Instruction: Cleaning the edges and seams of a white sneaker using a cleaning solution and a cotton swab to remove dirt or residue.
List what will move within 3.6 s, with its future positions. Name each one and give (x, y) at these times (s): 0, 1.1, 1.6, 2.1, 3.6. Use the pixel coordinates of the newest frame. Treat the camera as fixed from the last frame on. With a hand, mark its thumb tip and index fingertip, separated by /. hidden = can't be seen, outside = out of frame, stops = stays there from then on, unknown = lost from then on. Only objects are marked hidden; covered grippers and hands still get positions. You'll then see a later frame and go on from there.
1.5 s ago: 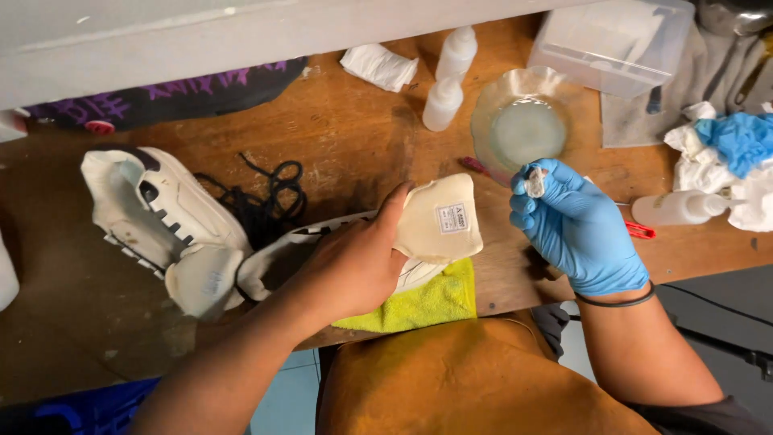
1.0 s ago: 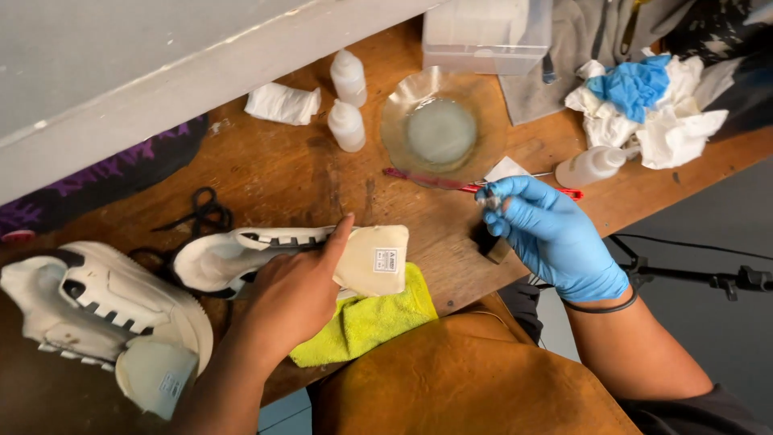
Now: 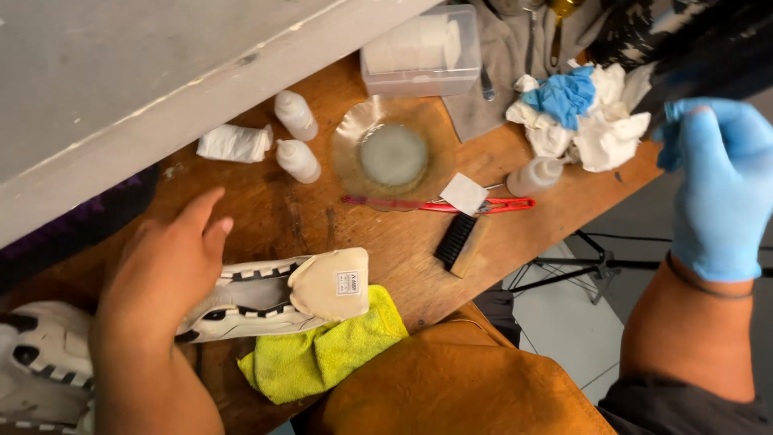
blue nitrile glove: (719, 181) (341, 310) (346, 319) (603, 299) (412, 240)
left hand: (222, 221)/(218, 190) (254, 282)/(253, 279) (358, 321)/(359, 317) (497, 239)/(500, 231) (379, 261)/(376, 253)
right hand: (696, 107)/(673, 116) (336, 236)/(317, 245) (385, 183)/(359, 192) (490, 242)/(498, 228) (376, 165)/(378, 131)

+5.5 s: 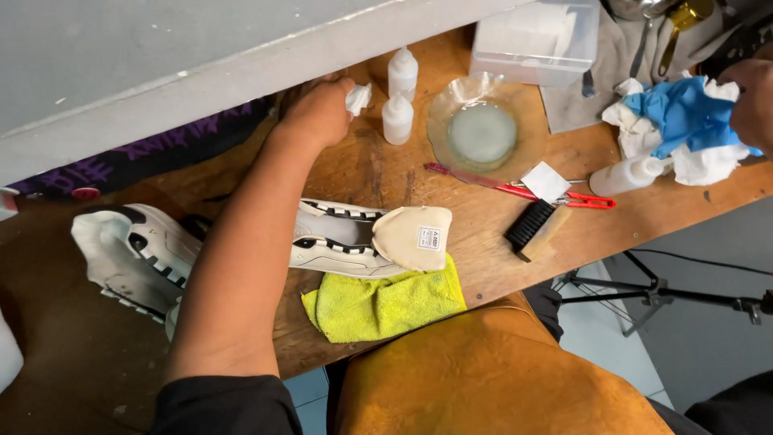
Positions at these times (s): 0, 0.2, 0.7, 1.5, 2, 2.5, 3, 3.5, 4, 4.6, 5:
white square cotton pad: (545, 182) (545, 182) (545, 182) (545, 182) (536, 177) (537, 183) (474, 195) (419, 212) (417, 207) (421, 239) (441, 119)
folded white tissue: (356, 99) (344, 93) (333, 103) stops
blue nitrile glove: (694, 115) (677, 119) stops
left hand: (349, 115)/(351, 83) (351, 124)/(351, 95) (424, 184)/(390, 190) (504, 229)/(511, 196) (496, 235)/(502, 205) (479, 231)/(494, 212) (475, 219)/(468, 213) (394, 209)/(414, 210) (404, 218)/(404, 198) (423, 246)/(389, 148) (373, 207)/(368, 172)
right hand: (748, 102)/(719, 82) (744, 77)/(734, 64) (731, 101)/(716, 82) (741, 76)/(721, 62) (554, 181)/(564, 185) (543, 190)/(557, 182) (485, 210)/(495, 191) (470, 181)/(430, 171) (427, 210)/(429, 203) (429, 245)/(413, 228) (435, 130)/(439, 105)

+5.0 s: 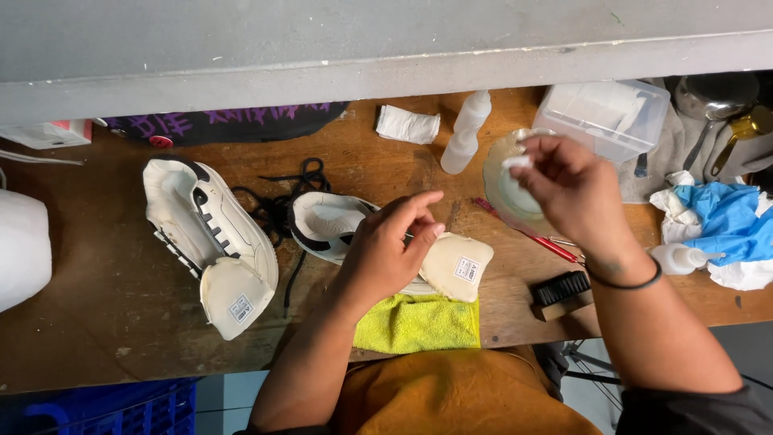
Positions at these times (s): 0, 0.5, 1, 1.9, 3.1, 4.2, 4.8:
white sneaker with black trim: (362, 239) (370, 237) (374, 245) stops
white square cotton pad: (517, 163) (473, 126) (461, 131) (495, 151) (475, 166) hidden hidden
small translucent squeeze bottle: (459, 151) (459, 151) (455, 150) (481, 188) (483, 246) (445, 156) (445, 156)
small translucent squeeze bottle: (472, 114) (472, 114) (472, 114) (472, 114) (472, 114) (470, 118) (523, 121)
left hand: (437, 227)/(443, 194) (437, 299)/(459, 235) (401, 246)/(392, 242) (396, 234)/(370, 258) (395, 236)/(383, 245) (403, 234)/(371, 250) (395, 237)/(388, 230)
right hand: (507, 172)/(517, 151) (475, 127)/(473, 123) (464, 133)/(470, 129) (495, 152)/(504, 153) (477, 176)/(479, 172) (495, 97)/(514, 123) (576, 88)/(586, 104)

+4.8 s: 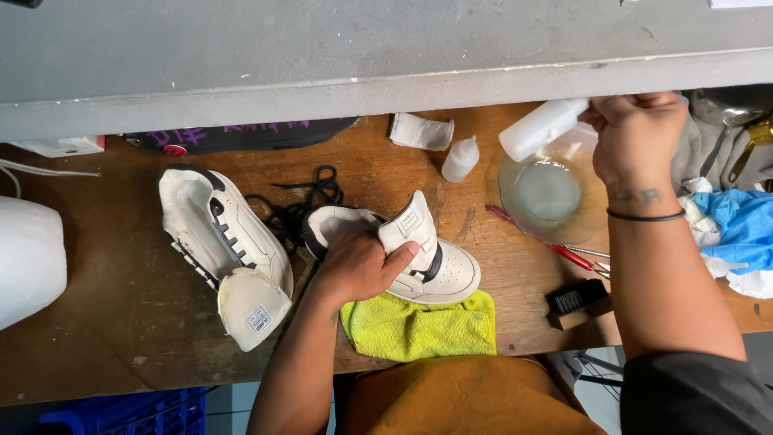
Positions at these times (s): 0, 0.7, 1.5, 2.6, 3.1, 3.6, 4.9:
white square cotton pad: hidden (494, 177) (485, 178) (487, 253) (457, 277) hidden hidden
small translucent squeeze bottle: (540, 128) (482, 238) (471, 189) (482, 184) stops
left hand: (413, 247)/(405, 238) (422, 242)/(387, 259) (422, 243)/(385, 258) (438, 263)/(405, 251) (438, 270)/(424, 276) (426, 266)/(419, 266) (434, 266)/(433, 253)
right hand: (596, 96)/(607, 112) (491, 182)/(488, 181) (482, 174)/(488, 178) (475, 262)/(472, 259) (464, 288)/(457, 281) (438, 290)/(435, 287) (451, 286)/(447, 278)

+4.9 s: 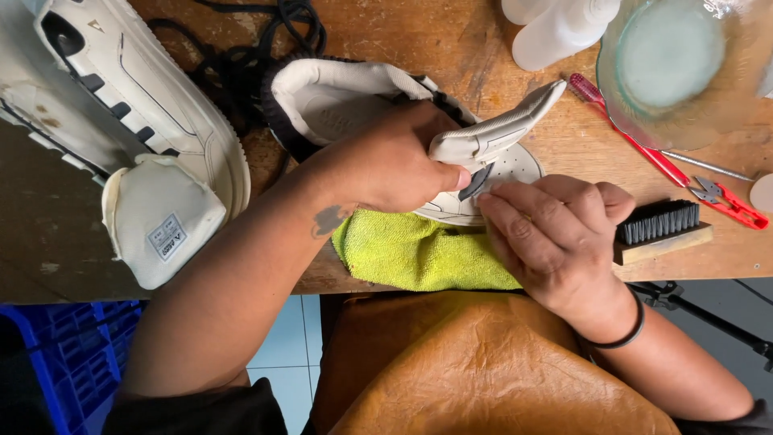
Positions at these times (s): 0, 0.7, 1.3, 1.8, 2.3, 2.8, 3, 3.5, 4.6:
white sneaker with black trim: (408, 139) (408, 135) (395, 147) (395, 147) (395, 147) (395, 147) (406, 144) (405, 141) (399, 138)
white sneaker with black trim: (127, 127) (127, 127) (86, 183) (94, 170) (102, 156) (111, 141) stops
white square cotton pad: hidden hidden (490, 207) (509, 199) (496, 209) (485, 208) (481, 207) (468, 208) hidden
left hand: (466, 174)/(464, 149) (473, 174)/(469, 150) outside unknown
right hand: (488, 209)/(486, 198) (493, 218)/(493, 199) (499, 203)/(494, 211) (521, 199)/(517, 202) (505, 204)/(506, 213) (499, 200)/(495, 201) (492, 222)/(480, 210) (481, 219)/(473, 205) (489, 217)/(474, 202)

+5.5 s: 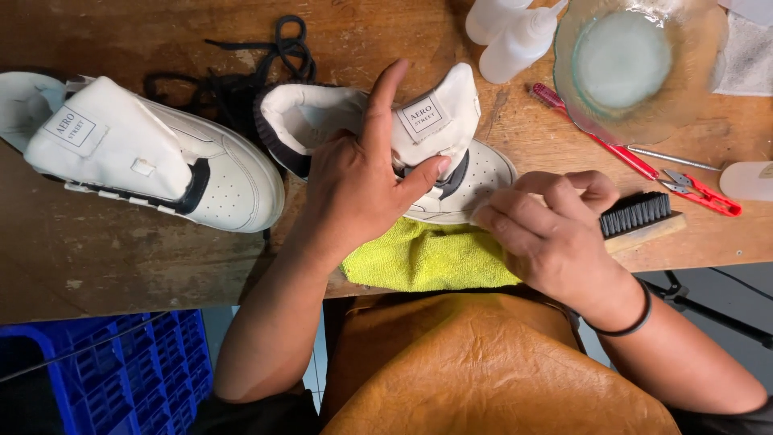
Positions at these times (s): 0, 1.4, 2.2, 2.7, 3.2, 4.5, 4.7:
white sneaker with black trim: (393, 151) (401, 174) stops
white square cotton pad: hidden (468, 215) (462, 214) (465, 214) (494, 215) hidden hidden
left hand: (444, 161)/(397, 65) (445, 210)/(437, 184) (443, 208)/(438, 180) (440, 208)/(435, 180) (437, 211)/(439, 182) (457, 182)/(448, 185) (458, 182)/(447, 187)
right hand: (493, 222)/(476, 209) (470, 226)/(473, 220) (471, 220)/(464, 218) (472, 222)/(466, 219) (517, 215)/(496, 217) (491, 218)/(466, 212) (486, 216)/(469, 211)

